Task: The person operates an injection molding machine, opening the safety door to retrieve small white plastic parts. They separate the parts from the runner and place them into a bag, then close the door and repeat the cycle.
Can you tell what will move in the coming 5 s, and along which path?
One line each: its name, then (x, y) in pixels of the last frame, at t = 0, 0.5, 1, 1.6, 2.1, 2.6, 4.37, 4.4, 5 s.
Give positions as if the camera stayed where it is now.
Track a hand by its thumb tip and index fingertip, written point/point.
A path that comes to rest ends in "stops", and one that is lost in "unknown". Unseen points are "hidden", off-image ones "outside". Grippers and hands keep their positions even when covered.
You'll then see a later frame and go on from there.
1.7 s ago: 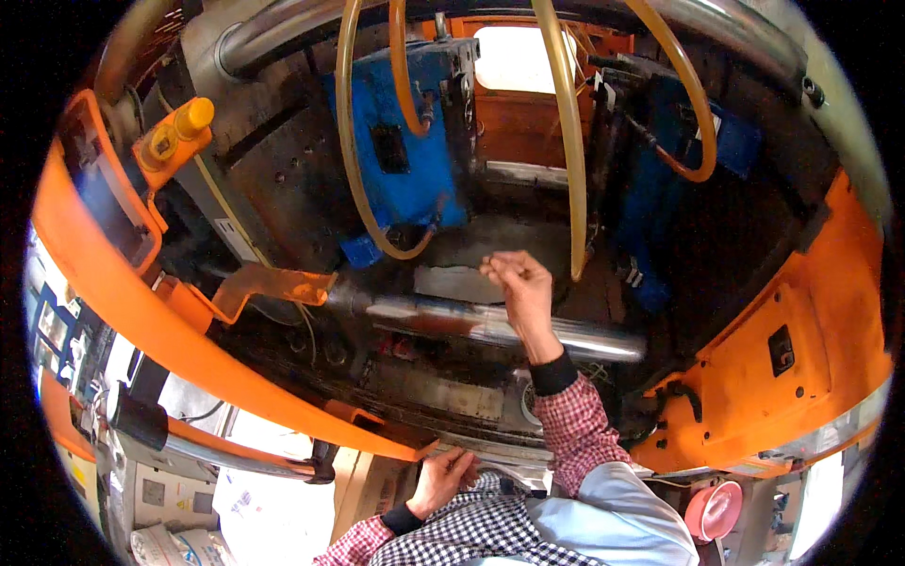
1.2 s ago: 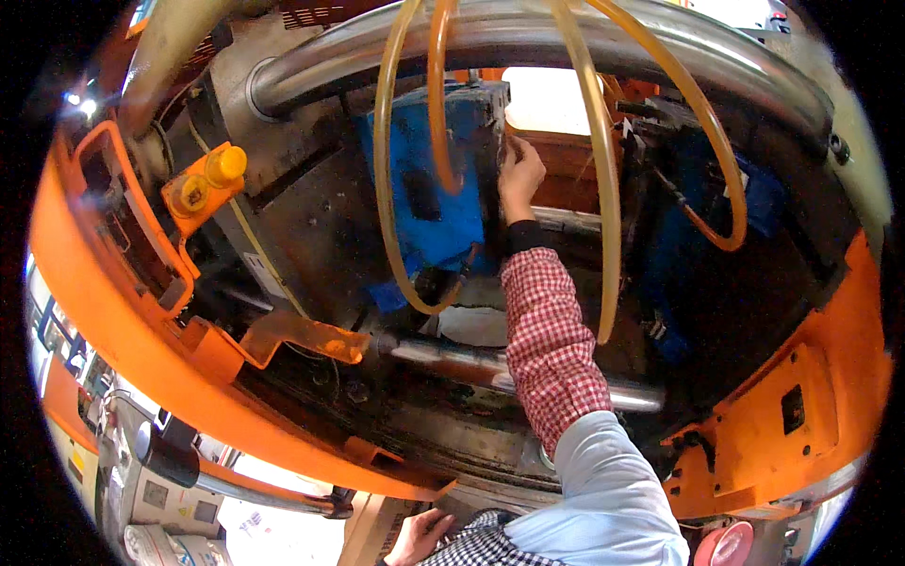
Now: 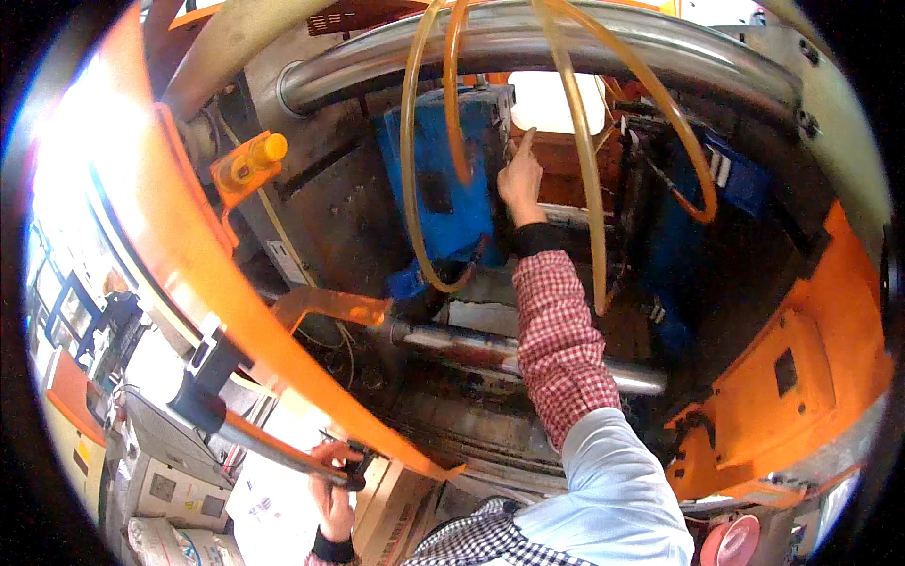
orange sliding safety door: (233, 318) (299, 284) (492, 339) (326, 379) stops
white plastic runner with molded parts: hidden hidden hidden (290, 545) (290, 545) (290, 545) (290, 545) (292, 545) (330, 538)
left hand: (337, 474)/(338, 451) (407, 506)/(409, 477) (603, 540)/(606, 519) (713, 546)/(727, 511) (357, 468)/(357, 462) (314, 429)/(314, 421) (232, 491)/(230, 479) (238, 515)/(236, 503) (307, 539)/(308, 539)
right hand: (514, 168)/(538, 131) (687, 488)/(573, 476) outside (497, 538)/(493, 532) (385, 477)/(385, 463) (329, 427)/(334, 421) (344, 441)/(348, 430) (344, 439)/(348, 428) (362, 524)/(360, 522)

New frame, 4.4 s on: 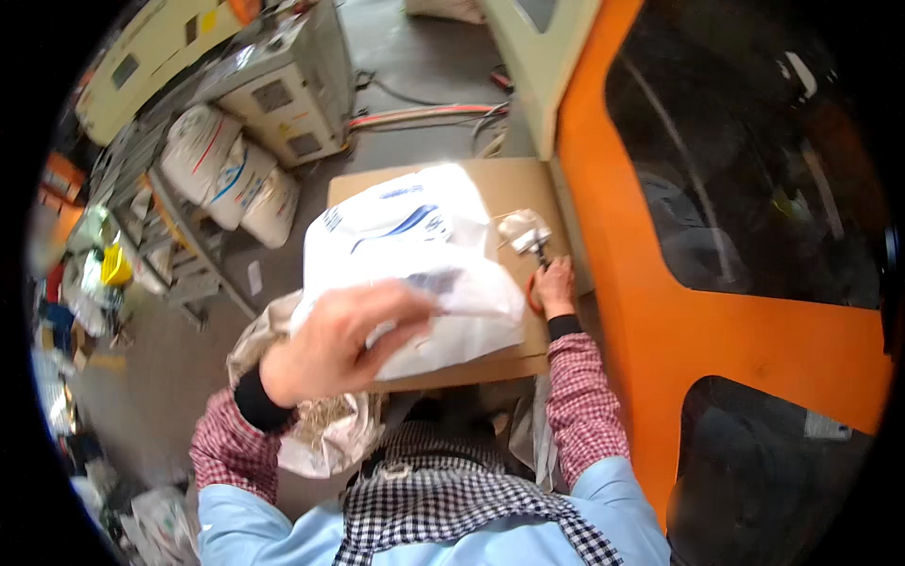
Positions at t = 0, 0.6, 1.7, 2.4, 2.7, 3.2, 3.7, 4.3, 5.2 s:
white plastic runner with molded parts: (400, 338) (411, 320) (408, 381) (360, 381) (395, 386) (344, 361) (393, 393) (386, 385) (361, 393)
left hand: (424, 316)/(437, 293) (390, 302)/(391, 301) (369, 397)/(370, 390) (354, 392)/(363, 387) (364, 409)/(372, 399) (341, 384)/(353, 379) (367, 409)/(367, 399) (372, 401)/(381, 394) (352, 400)/(372, 416)
right hand: (539, 266)/(554, 261) (490, 380)/(489, 374) (435, 380)/(440, 392) (402, 408)/(388, 395) (400, 355)/(392, 366) (387, 366)/(374, 349) (391, 397)/(395, 397) (373, 389)/(360, 375) (390, 422)/(383, 416)

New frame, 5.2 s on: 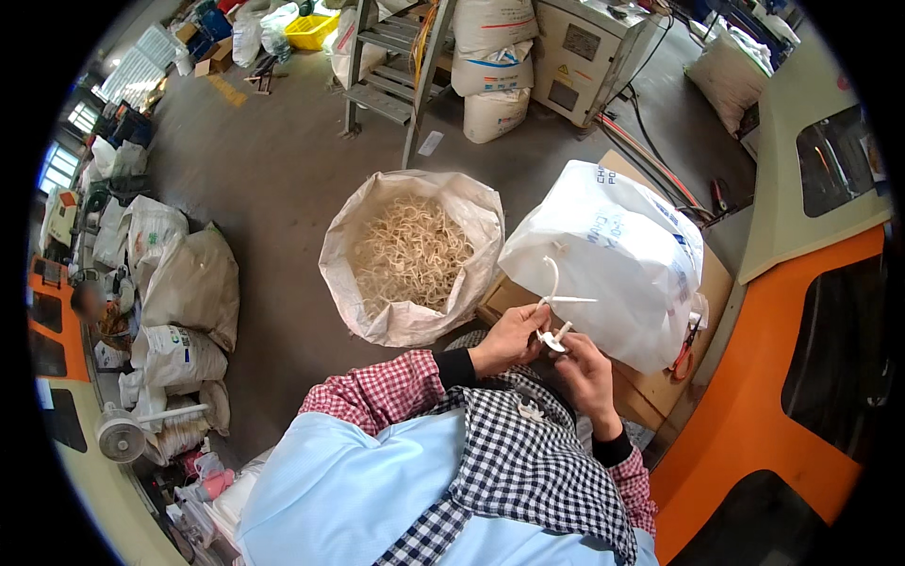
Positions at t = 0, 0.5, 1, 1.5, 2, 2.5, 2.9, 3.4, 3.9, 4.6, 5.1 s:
orange sliding safety door: (785, 439) (785, 439) (785, 439) (785, 439) hidden hidden (844, 425) hidden (859, 384) (818, 461) (818, 461)
white plastic runner with molded parts: (553, 308) (448, 272) hidden hidden hidden hidden hidden hidden hidden hidden hidden
left hand: (547, 307)/(547, 333) (442, 286)/(445, 288) (499, 243)/(498, 249) outside outside outside (734, 517)/(743, 499) (789, 456)/(781, 447) (796, 415)/(802, 400) (633, 537)/(638, 540) outside
right hand: (563, 351)/(560, 342) (635, 292)/(620, 292) (622, 346)/(618, 343) (580, 473)/(579, 467) (578, 484)/(571, 476) (569, 501)/(568, 494) (599, 522)/(599, 518) (617, 538)/(616, 539) (599, 545)/(600, 543) (605, 562)/(614, 561) outside

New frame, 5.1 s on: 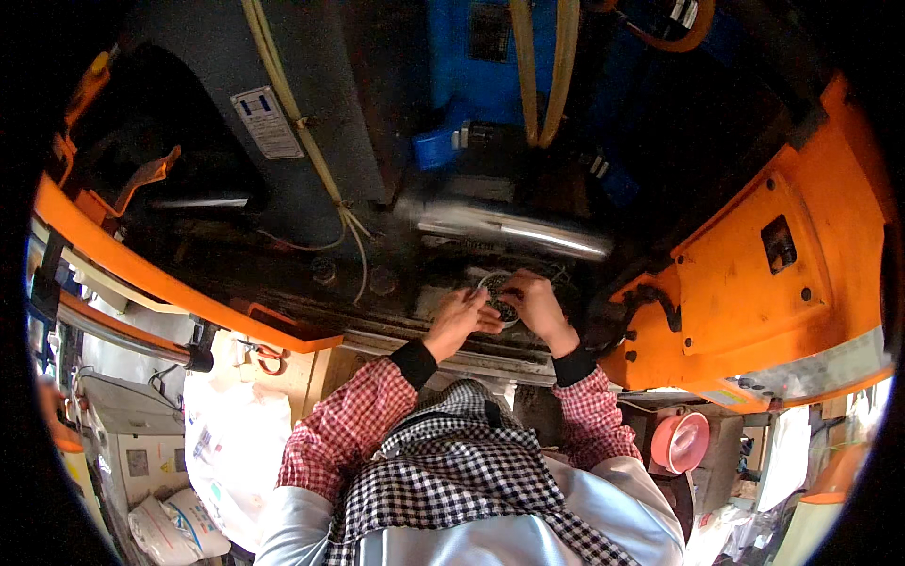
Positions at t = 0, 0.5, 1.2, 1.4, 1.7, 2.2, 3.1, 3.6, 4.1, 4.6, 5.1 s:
white plastic runner with molded parts: hidden hidden (427, 13) (427, 13) (437, 18) (391, 141) (249, 497) (249, 488) (260, 470) (265, 460) (265, 460)
left hand: (484, 289)/(494, 302) (486, 272)/(499, 280) (427, 296)/(435, 296) (415, 330)/(424, 330) (363, 384)/(374, 382) (345, 430)/(357, 428) (306, 521)/(311, 514) (299, 518)/(305, 512) (299, 514)/(307, 509) (322, 441)/(336, 437) (372, 390)/(391, 382)
right hand: (505, 296)/(504, 287) (507, 290)/(502, 281) (462, 194)/(453, 190) (459, 73)/(459, 62) (470, 20)/(463, 21) (463, 126)/(455, 129) (245, 448)/(252, 456) (242, 444)/(249, 451) (265, 449)/(262, 443) (328, 444)/(321, 438) (446, 217)/(448, 207)

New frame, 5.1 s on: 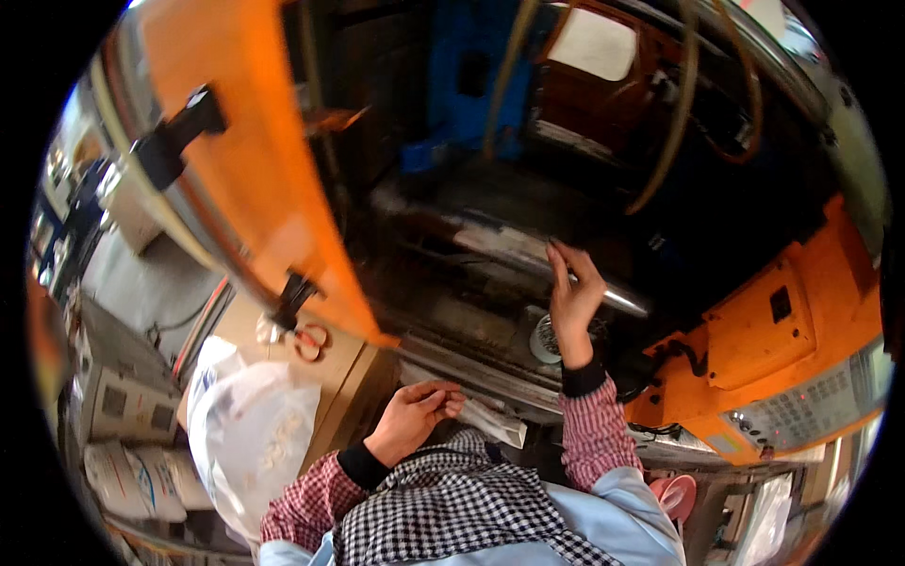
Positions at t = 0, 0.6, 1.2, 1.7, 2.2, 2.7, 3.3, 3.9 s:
left hand: (441, 389)/(458, 386) (443, 343)/(458, 351) (450, 333)/(461, 336) (478, 270)/(487, 280) (477, 275)/(492, 282) (461, 317)/(476, 320) (453, 323)/(466, 323) (479, 263)/(490, 283)
right hand: (553, 253)/(555, 246) (544, 118)/(545, 119) (536, 126)/(539, 113) (498, 271)/(498, 261) (557, 128)/(556, 125) (546, 95)/(548, 96) (544, 98)/(544, 93) (496, 260)/(495, 250)

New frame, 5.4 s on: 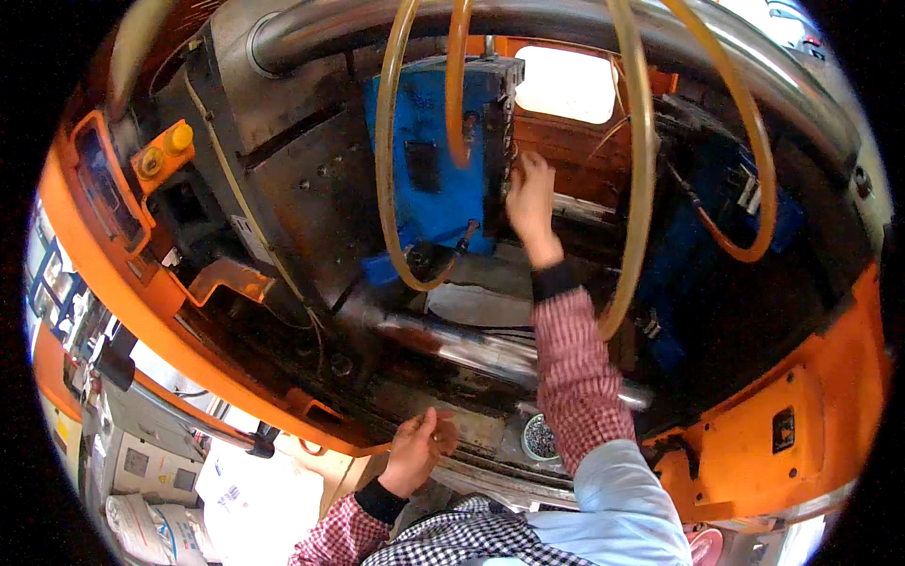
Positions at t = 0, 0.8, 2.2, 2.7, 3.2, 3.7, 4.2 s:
orange sliding safety door: (170, 354) (170, 354) (174, 258) (255, 207) (565, 209) (594, 300) (383, 371)
left hand: (430, 412)/(450, 420) (424, 402)/(462, 417) (236, 379)/(246, 378) (337, 447)/(343, 414) (618, 563)/(604, 560) (683, 564)/(686, 535) (389, 546)/(384, 532)
right hand: (513, 181)/(514, 163) (517, 194)/(519, 190) (522, 193)/(527, 172) (468, 534)/(471, 523) (464, 540)/(470, 535) (483, 546)/(489, 539) (350, 532)/(337, 524)

